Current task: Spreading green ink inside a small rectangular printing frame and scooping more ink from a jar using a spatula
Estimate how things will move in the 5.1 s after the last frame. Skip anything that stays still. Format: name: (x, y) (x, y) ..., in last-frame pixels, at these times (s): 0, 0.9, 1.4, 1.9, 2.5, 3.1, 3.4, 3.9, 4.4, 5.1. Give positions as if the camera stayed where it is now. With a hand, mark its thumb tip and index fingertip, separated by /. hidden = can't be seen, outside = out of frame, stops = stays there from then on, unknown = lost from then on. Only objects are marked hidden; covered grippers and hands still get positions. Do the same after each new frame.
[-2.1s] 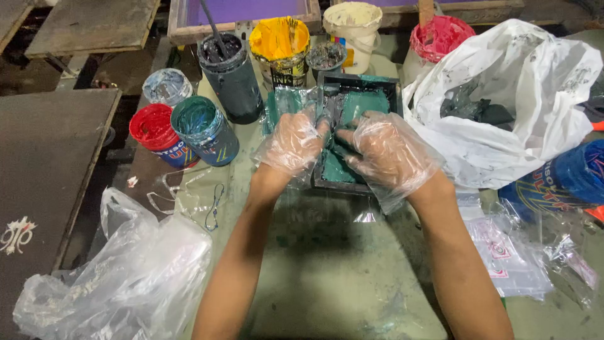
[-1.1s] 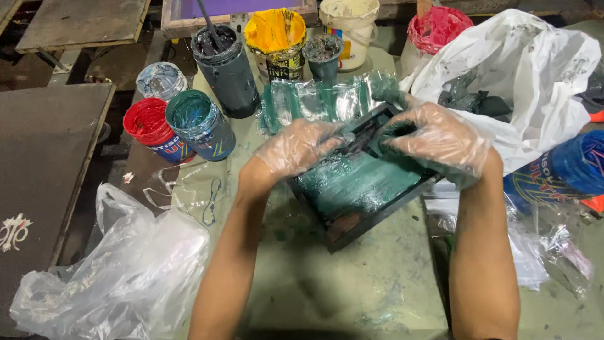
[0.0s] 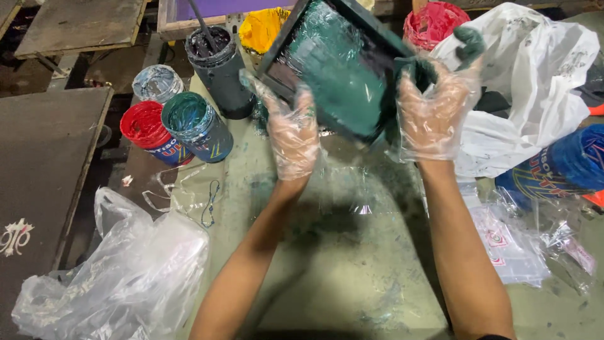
small black printing frame with green ink: (335, 68) (332, 99) (344, 118) (379, 174) (369, 187) stops
small ink-covered squeegee: hidden (358, 106) hidden hidden hidden hidden hidden (371, 155) (369, 154) (367, 152)
left hand: (303, 88)/(247, 78) (296, 88)/(262, 53) (296, 91)/(268, 60) (338, 148)/(323, 125) (331, 164)/(319, 145) (334, 166)/(322, 147) (335, 171)/(322, 154) (363, 161)/(353, 136) (333, 144)/(332, 127) (334, 148)/(332, 130)
right hand: (409, 72)/(413, 50) (358, 108)/(362, 89) (394, 80)/(389, 84) (414, 119)/(411, 116) (399, 137)/(398, 135) (396, 137)/(397, 136) (385, 150)/(386, 146) (387, 163)/(390, 157) (380, 163)/(366, 149) (379, 158)/(365, 149)

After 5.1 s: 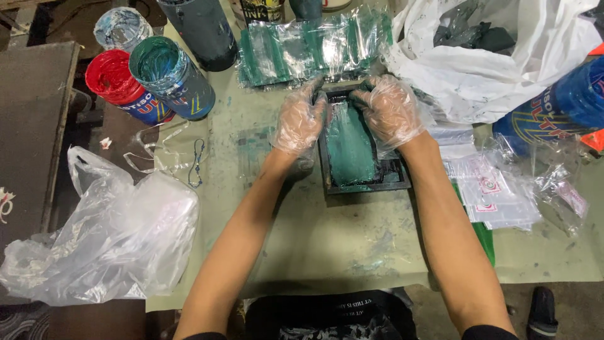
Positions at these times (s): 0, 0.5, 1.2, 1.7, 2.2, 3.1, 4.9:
small ink-covered squeegee: (359, 100) (358, 101) (362, 146) (352, 120) (365, 155) (360, 151) (378, 115)
left hand: (324, 96)/(321, 76) (314, 106)/(327, 84) (344, 111)/(333, 87) (337, 110)/(331, 86) (335, 108)/(329, 86) (336, 113)/(329, 89) (323, 98)/(311, 71)
right hand: (371, 106)/(356, 97) (368, 93)/(362, 88) (361, 154)/(361, 138) (363, 130)/(357, 126) (376, 171)/(373, 153) (363, 164)/(361, 159) (383, 108)/(384, 94)

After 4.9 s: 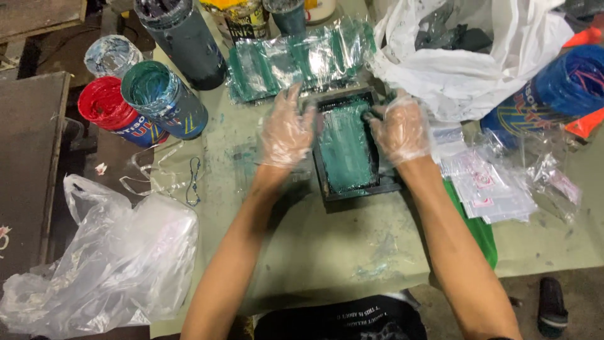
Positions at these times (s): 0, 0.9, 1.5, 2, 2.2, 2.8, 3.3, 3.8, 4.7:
small black printing frame with green ink: (352, 146) (369, 119) (430, 60) (311, 103) (296, 107) (307, 115) (313, 117) (318, 118) (323, 115)
small ink-covered squeegee: (369, 115) (386, 86) (443, 18) (331, 72) (316, 78) (330, 80) hidden hidden (327, 87)
left hand: (314, 103)/(300, 77) (291, 159)/(297, 114) (300, 147)/(296, 109) (254, 88)/(238, 70) (271, 88)/(250, 88) (268, 98)/(254, 78) (274, 101)/(261, 77) (280, 102)/(265, 76) (281, 98)/(266, 71)
right hand: (373, 108)/(374, 94) (399, 108)/(403, 105) (471, 30)/(489, 31) (341, 84)/(347, 83) (324, 101)/(331, 89) (331, 88)/(333, 72) (345, 74)/(350, 70) (350, 95)/(350, 76) (328, 89)/(333, 76)

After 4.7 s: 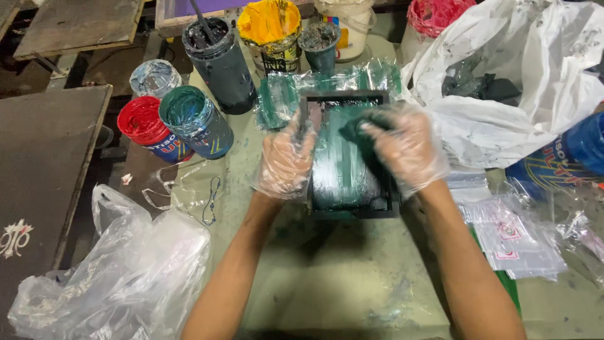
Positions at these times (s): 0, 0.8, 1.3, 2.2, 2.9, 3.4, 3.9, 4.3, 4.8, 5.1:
small black printing frame with green ink: (349, 154) (341, 153) (329, 172) (328, 179) stops
small ink-covered squeegee: (357, 129) (360, 124) (348, 140) (340, 149) (342, 151) (341, 151) (337, 150) (327, 153) (321, 143) (315, 144)
left hand: (310, 134)/(299, 108) (304, 118)/(292, 99) (299, 153)/(284, 152) (292, 167)/(284, 164) (292, 169)/(289, 164) (290, 170)/(287, 169) (288, 158)/(287, 145) (309, 150)/(301, 127) (296, 162)/(302, 146) (295, 162)/(301, 141)
right hand: (358, 132)/(364, 120) (370, 117)/(373, 106) (367, 145)/(364, 140) (353, 149)/(351, 147) (350, 158)/(348, 152) (345, 161)/(343, 151) (344, 156)/(341, 146) (335, 153)/(334, 146) (325, 146)/(328, 142) (314, 144)/(320, 143)

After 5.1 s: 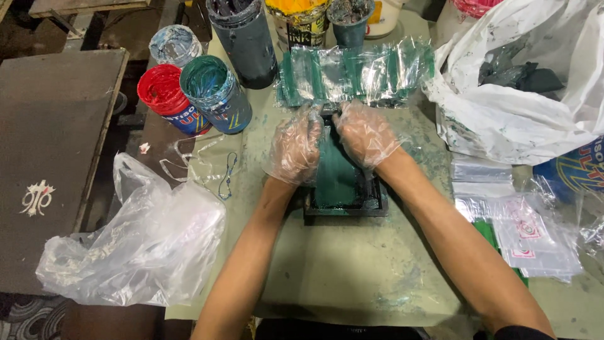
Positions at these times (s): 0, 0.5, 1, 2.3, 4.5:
small ink-covered squeegee: (333, 123) (335, 130) (339, 148) (343, 179) (339, 160)
right hand: (333, 123)/(339, 122) (336, 136)/(342, 131) (349, 160)/(349, 147) (355, 189)/(352, 178) (344, 169)/(344, 159)

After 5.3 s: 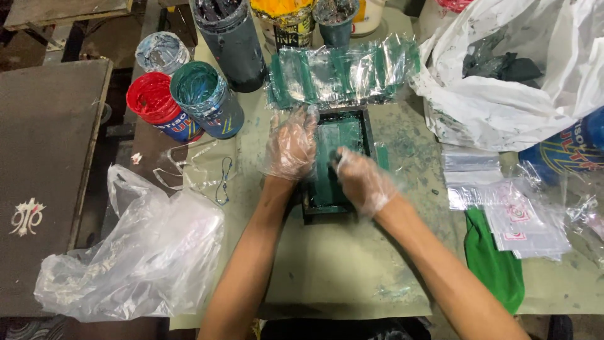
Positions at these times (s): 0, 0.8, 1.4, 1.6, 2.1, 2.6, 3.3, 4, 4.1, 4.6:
small black printing frame with green ink: (339, 162) (340, 160) (338, 161) (339, 162) (379, 135) (421, 85) (381, 109) (352, 105) stops
small ink-covered squeegee: (335, 158) (355, 123) (357, 124) (356, 124) (391, 93) (441, 43) (399, 64) (366, 60) stops
clear plastic sheet with green stripes: (382, 157) (382, 157) (382, 157) (289, 180) (314, 167) (330, 171) stops
left hand: (313, 134)/(315, 119) (318, 122)/(306, 112) (297, 149)/(284, 133) (288, 170)/(289, 135) (292, 170)/(291, 134) (281, 158)/(285, 138) (275, 160)/(278, 146) (265, 157)/(267, 152) (266, 154)/(259, 158) (266, 156)/(272, 143)
right hand: (334, 167)/(337, 160) (353, 125)/(362, 115) (363, 150)/(379, 149) (364, 145)/(379, 150) (406, 116)/(411, 121) (462, 63)/(496, 75) (415, 77)/(439, 94) (383, 70)/(401, 88) (383, 68)/(394, 77) (381, 74)/(399, 91)

